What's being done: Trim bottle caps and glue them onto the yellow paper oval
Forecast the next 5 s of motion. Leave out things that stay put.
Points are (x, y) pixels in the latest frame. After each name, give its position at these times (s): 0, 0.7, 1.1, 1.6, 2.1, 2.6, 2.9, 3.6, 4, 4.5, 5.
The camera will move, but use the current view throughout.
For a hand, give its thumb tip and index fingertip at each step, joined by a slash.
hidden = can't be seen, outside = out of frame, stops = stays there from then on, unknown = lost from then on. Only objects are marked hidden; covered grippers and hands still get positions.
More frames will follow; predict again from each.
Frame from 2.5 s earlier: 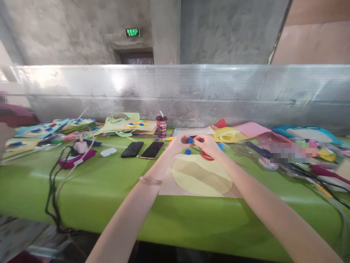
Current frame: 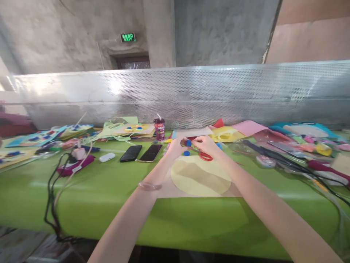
blue plastic bottle cap: (188, 143) (188, 141) (186, 139) (187, 138) (187, 140) (188, 140) (187, 140) (188, 139) (177, 131) (127, 141) (141, 155)
left hand: (190, 142)/(189, 140) (192, 143)/(188, 142) (192, 141)/(187, 139) (191, 142)/(188, 137) (190, 139)/(189, 139) (190, 140)/(189, 138) (191, 139)/(190, 138) (190, 139)/(189, 137) (181, 133)/(177, 131) (133, 144)/(129, 143) (146, 159)/(143, 155)
right hand: (191, 143)/(191, 143) (190, 140)/(191, 139) (190, 138)/(191, 138) (190, 138)/(190, 140) (190, 140)/(190, 139) (190, 141)/(190, 138) (192, 137)/(193, 136) (190, 140)/(190, 138) (195, 132)/(196, 131) (159, 159)/(153, 160) (140, 187)/(139, 178)

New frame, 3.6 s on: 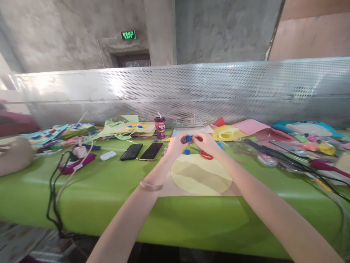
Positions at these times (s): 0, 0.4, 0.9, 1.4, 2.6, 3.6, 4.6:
blue plastic bottle cap: (189, 138) (178, 130) (128, 139) (142, 154) (147, 143) (191, 150) (191, 162)
left hand: (191, 138)/(190, 136) (182, 132)/(178, 129) (134, 142)/(130, 141) (147, 157)/(144, 154) (152, 147)/(149, 143) (193, 152)/(193, 152) (191, 168)/(193, 165)
right hand: (191, 138)/(191, 137) (196, 131)/(197, 130) (159, 157)/(153, 158) (141, 185)/(140, 177) (159, 190)/(151, 188) (198, 151)/(193, 148) (194, 160)/(193, 162)

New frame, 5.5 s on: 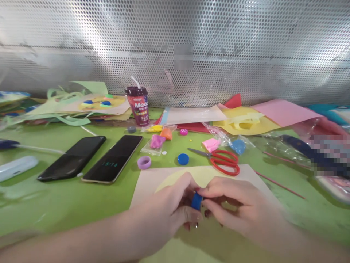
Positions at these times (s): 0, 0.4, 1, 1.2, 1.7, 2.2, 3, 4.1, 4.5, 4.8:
left hand: (195, 213)/(195, 206) (195, 217)/(197, 205) (194, 217)/(195, 208) (193, 215)/(195, 207) (194, 216)/(197, 205) (196, 211)/(200, 204) (199, 219)/(195, 210) (198, 222)/(200, 211) (195, 216)/(199, 206) (200, 214)/(202, 206)
right hand: (206, 203)/(200, 207) (207, 199)/(209, 215) (206, 200)/(210, 220) (207, 201)/(213, 222) (207, 200)/(211, 217) (210, 198)/(210, 212) (205, 206)/(202, 217) (207, 206)/(207, 222) (213, 201)/(200, 206) (215, 203)/(202, 198)

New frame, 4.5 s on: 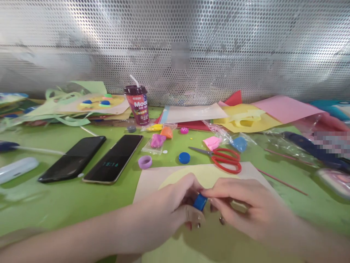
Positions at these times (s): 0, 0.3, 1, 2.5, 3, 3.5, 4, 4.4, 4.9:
blue plastic bottle cap: (200, 202) (202, 201) (205, 197) (200, 198) (199, 196) (199, 194) stops
left hand: (198, 215)/(201, 205) (203, 213)/(205, 204) (212, 205)/(204, 207) (207, 178)/(202, 217) (203, 175)/(200, 221) (204, 171)/(197, 223) (203, 171)/(198, 219) (203, 171)/(197, 216) (203, 171)/(197, 215)
right hand: (216, 200)/(203, 205) (217, 201)/(205, 197) (219, 202)/(214, 206) (221, 194)/(218, 203) (221, 195)/(210, 198) (221, 195)/(212, 198) (221, 193)/(211, 200) (221, 194)/(214, 199) (223, 197)/(216, 202)

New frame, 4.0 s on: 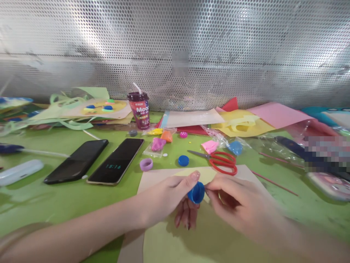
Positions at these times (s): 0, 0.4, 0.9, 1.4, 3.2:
blue plastic bottle cap: (197, 192) (197, 192) (198, 192) (198, 192) (187, 175)
left hand: (200, 171)/(196, 216) (200, 171)/(195, 214) (200, 171)/(195, 213) (200, 172)/(195, 212) (188, 162)/(192, 188)

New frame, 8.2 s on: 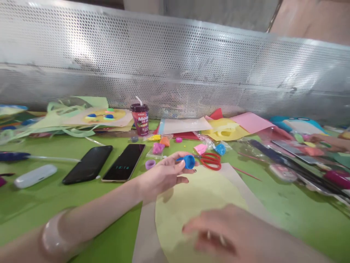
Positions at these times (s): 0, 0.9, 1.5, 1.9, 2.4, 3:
blue plastic bottle cap: (189, 161) (191, 173) (192, 174) (191, 172) stops
left hand: (186, 162)/(190, 157) (186, 175)/(194, 167) stops
right hand: (201, 246)/(187, 238) (196, 174)/(192, 180) (199, 180)/(198, 184) (198, 178)/(196, 180) (196, 177)/(197, 182) (197, 175)/(196, 177)

